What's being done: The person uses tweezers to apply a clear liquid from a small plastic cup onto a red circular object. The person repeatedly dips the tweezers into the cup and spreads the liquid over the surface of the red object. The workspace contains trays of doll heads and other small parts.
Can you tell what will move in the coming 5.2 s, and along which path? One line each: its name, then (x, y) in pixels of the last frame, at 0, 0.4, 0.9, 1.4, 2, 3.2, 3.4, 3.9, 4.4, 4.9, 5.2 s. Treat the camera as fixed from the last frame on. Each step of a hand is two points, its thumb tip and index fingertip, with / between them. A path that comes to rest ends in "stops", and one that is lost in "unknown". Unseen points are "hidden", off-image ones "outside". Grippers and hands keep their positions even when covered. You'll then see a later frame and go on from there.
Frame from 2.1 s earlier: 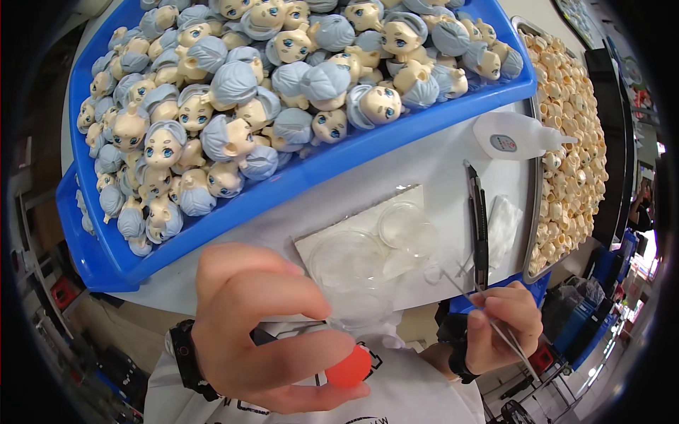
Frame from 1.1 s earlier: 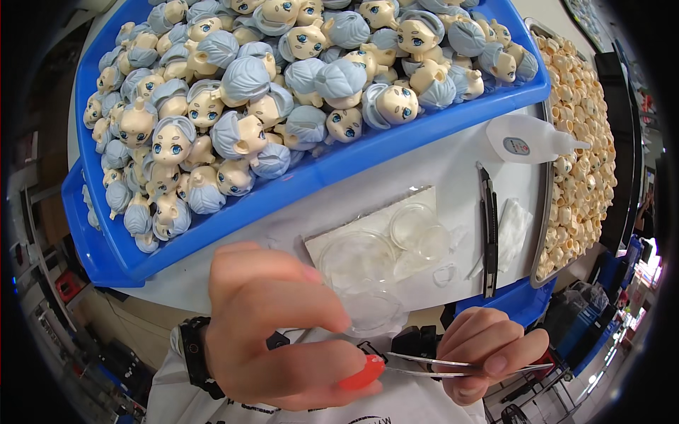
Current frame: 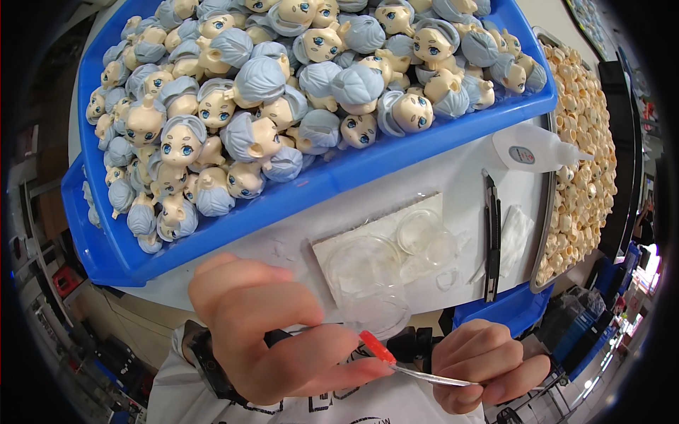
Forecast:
red plastic bottle cap: (377, 348) (378, 354) (382, 353) (381, 349) (384, 347) (386, 345) (387, 347) (381, 348) (388, 345) stops
metal tweezers: (458, 383) (456, 392) (458, 391) (459, 384) (460, 382) (450, 387) (450, 390) (450, 392) (450, 389) (470, 374) (457, 387)
left hand: (371, 359)/(332, 345) (374, 364)/(333, 339) (377, 361)/(351, 339) (366, 353)/(341, 342) (359, 347)/(346, 342) (380, 346)/(339, 329) (380, 349)/(338, 329) (386, 350)/(340, 327) (389, 354)/(349, 329) (378, 341)/(354, 332) (374, 342)/(352, 332)
right hand: (459, 396)/(498, 383) (460, 410)/(496, 402) (464, 410)/(496, 400) (453, 412)/(497, 399) (463, 410)/(491, 394) (450, 418)/(488, 396) (447, 418)/(489, 397) (445, 419)/(487, 398) (444, 420)/(487, 397) (475, 405)/(492, 386) (451, 413)/(490, 404)

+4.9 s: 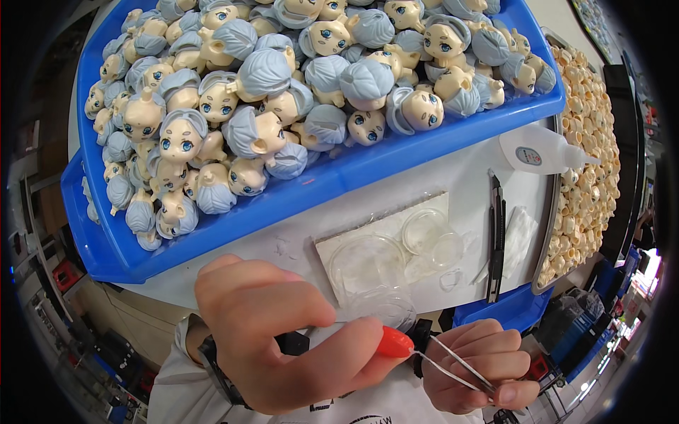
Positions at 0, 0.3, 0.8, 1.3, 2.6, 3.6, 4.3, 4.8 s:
red plastic bottle cap: (394, 343) (390, 344) (381, 342) (385, 346) (385, 358) (392, 359) (398, 357) (388, 352)
metal tweezers: (473, 378) (460, 392) (472, 377) (455, 395) (462, 398) (470, 394) (471, 392) (465, 393)
left hand: (380, 343)/(358, 336) (377, 343)/(356, 335) (377, 343)/(357, 327) (386, 357)/(359, 329) (390, 371)/(367, 336) (388, 346)/(394, 331) (383, 354)/(380, 337) (374, 352)/(374, 332)
right hand: (477, 410)/(494, 391) (453, 417)/(492, 409) (463, 407)/(488, 418) (453, 422)/(489, 418) (486, 420)/(513, 406) outside/(506, 407) (471, 420)/(504, 411) (439, 398)/(452, 394)

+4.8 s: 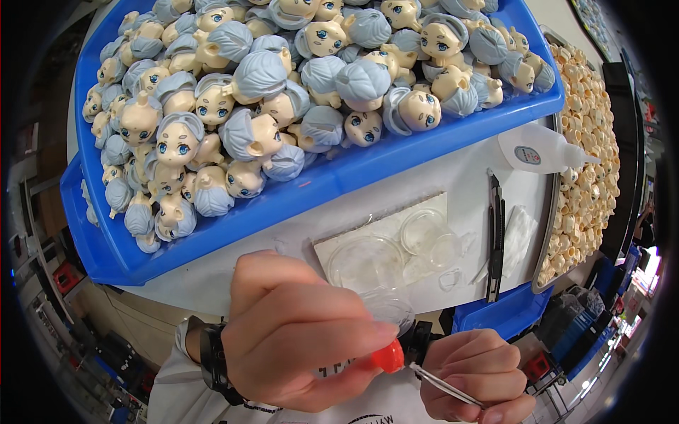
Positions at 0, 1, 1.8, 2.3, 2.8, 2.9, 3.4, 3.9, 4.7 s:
red plastic bottle cap: (388, 356) (390, 367) (392, 369) (389, 369) (391, 374) (392, 370) (385, 356) (385, 361) (392, 364)
metal tweezers: (465, 396) (466, 398) (464, 403) (469, 407) (458, 399) (473, 398) (457, 395) (455, 403) (453, 409)
left hand: (374, 355)/(374, 337) (373, 365)/(373, 347) (381, 361)/(379, 350) (377, 363)/(371, 351) (375, 361)/(375, 348) (372, 360)/(373, 348) (371, 355)/(371, 337) (373, 356)/(369, 342) (370, 356)/(370, 345)
right hand: (439, 402)/(453, 398) outside/(505, 418) outside/(500, 416) outside/(502, 418) (456, 423)/(491, 420) (468, 423)/(501, 419) (456, 422)/(492, 423) (450, 417)/(489, 419) (443, 422)/(479, 418)

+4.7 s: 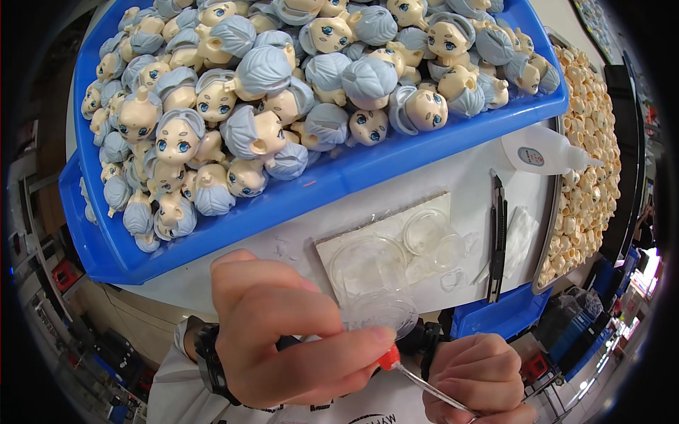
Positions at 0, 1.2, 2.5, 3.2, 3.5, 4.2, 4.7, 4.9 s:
red plastic bottle cap: (388, 357) (382, 355) (384, 354) (384, 355) (382, 355) (365, 332) (372, 333) (379, 340)
metal tweezers: (451, 401) (451, 393) (449, 392) (456, 389) (457, 389) (435, 396) (442, 399) (448, 397)
left hand: (367, 351)/(365, 339) (355, 343)/(361, 336) (368, 342)/(366, 335) (378, 349)/(365, 336) (374, 342)/(362, 334) (360, 331)/(375, 332) (365, 335)/(382, 330) (361, 341)/(368, 345)
right hand: (442, 413)/(478, 408) (448, 414)/(490, 412) (450, 420)/(486, 414) (458, 416)/(489, 412) (455, 413)/(496, 407) (427, 413)/(468, 414) (435, 418)/(481, 414) (442, 415)/(484, 413)

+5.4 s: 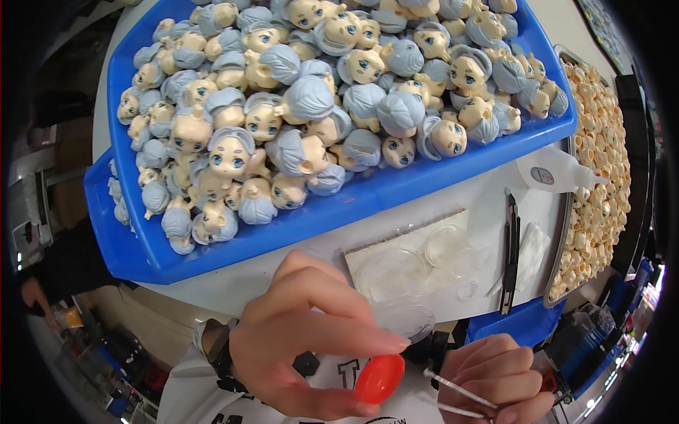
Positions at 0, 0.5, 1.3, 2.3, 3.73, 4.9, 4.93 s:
red plastic bottle cap: (380, 378) (377, 379) (389, 363) (398, 359) (293, 327) (368, 384) (369, 384)
metal tweezers: (477, 407) outside (475, 423) outside outside outside outside
left hand: (375, 403)/(372, 346) outside/(419, 358) (314, 350)/(422, 367) (352, 391)/(422, 339) (235, 355)/(329, 315) outside/(391, 351) outside/(391, 351)
right hand: outside/(507, 414) outside outside outside outside outside outside

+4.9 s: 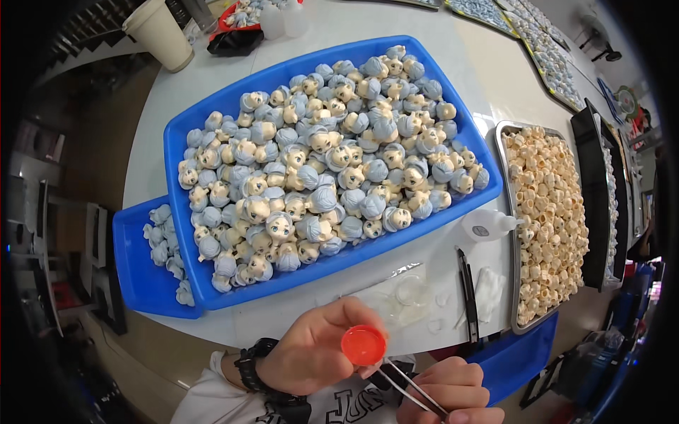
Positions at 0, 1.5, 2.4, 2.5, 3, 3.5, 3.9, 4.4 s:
red plastic bottle cap: (363, 346) (367, 344) (370, 361) (368, 362) (373, 361) (372, 384) (373, 379) (377, 382)
metal tweezers: (420, 397) (419, 389) (433, 398) (433, 406) (427, 404) (435, 404) (429, 398) (454, 379)
left hand: (341, 364)/(375, 336) (338, 346)/(380, 346) (344, 372)/(386, 348) (342, 374)/(385, 350) (348, 377)/(384, 351) (364, 409)/(373, 354) (365, 407)/(370, 350) (372, 404)/(380, 352)
right hand: (410, 409)/(461, 413) (412, 414)/(450, 421) outside/(464, 422) outside outside outside/(483, 418) outside/(468, 418) (474, 404)/(495, 388)

